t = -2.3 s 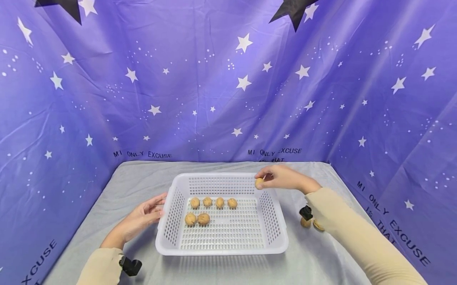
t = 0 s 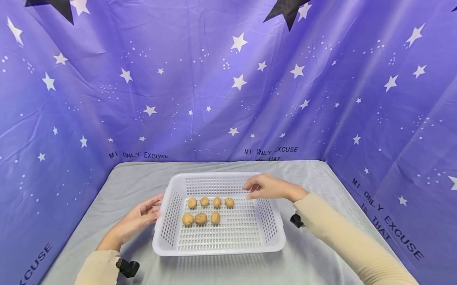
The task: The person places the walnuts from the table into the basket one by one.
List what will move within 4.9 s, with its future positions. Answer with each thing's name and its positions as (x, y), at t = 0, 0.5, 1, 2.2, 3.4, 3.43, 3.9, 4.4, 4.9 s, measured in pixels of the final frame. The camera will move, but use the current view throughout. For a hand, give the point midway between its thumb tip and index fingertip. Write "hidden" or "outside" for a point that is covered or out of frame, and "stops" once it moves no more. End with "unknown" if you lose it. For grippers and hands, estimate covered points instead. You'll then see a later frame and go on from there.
light brown walnut: (302, 219) (302, 219) (302, 219) (284, 191) (227, 213) stops
right hand: (248, 195) (286, 197) (303, 219) (285, 192) (228, 217) (228, 218) (230, 220) (233, 206) (266, 195)

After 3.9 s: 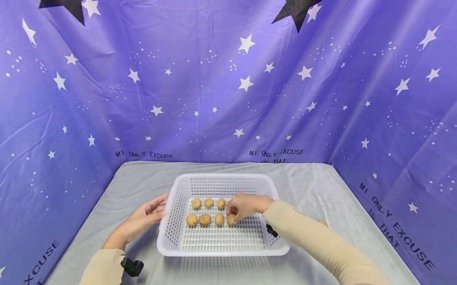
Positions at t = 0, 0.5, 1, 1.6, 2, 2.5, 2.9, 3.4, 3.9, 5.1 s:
light brown walnut: (323, 224) (323, 224) (323, 224) (323, 224) (324, 227) (326, 227) (312, 211) (278, 191) (248, 195) (243, 216)
right hand: (234, 222) (237, 207) (271, 197) (311, 222) (323, 230) (327, 228) (313, 211) (279, 192) (250, 198) (247, 217)

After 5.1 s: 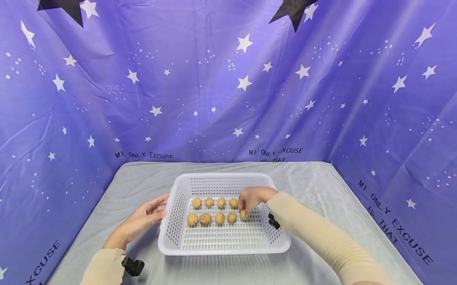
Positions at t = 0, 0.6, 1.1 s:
right hand: (247, 216) (247, 202) (263, 194)

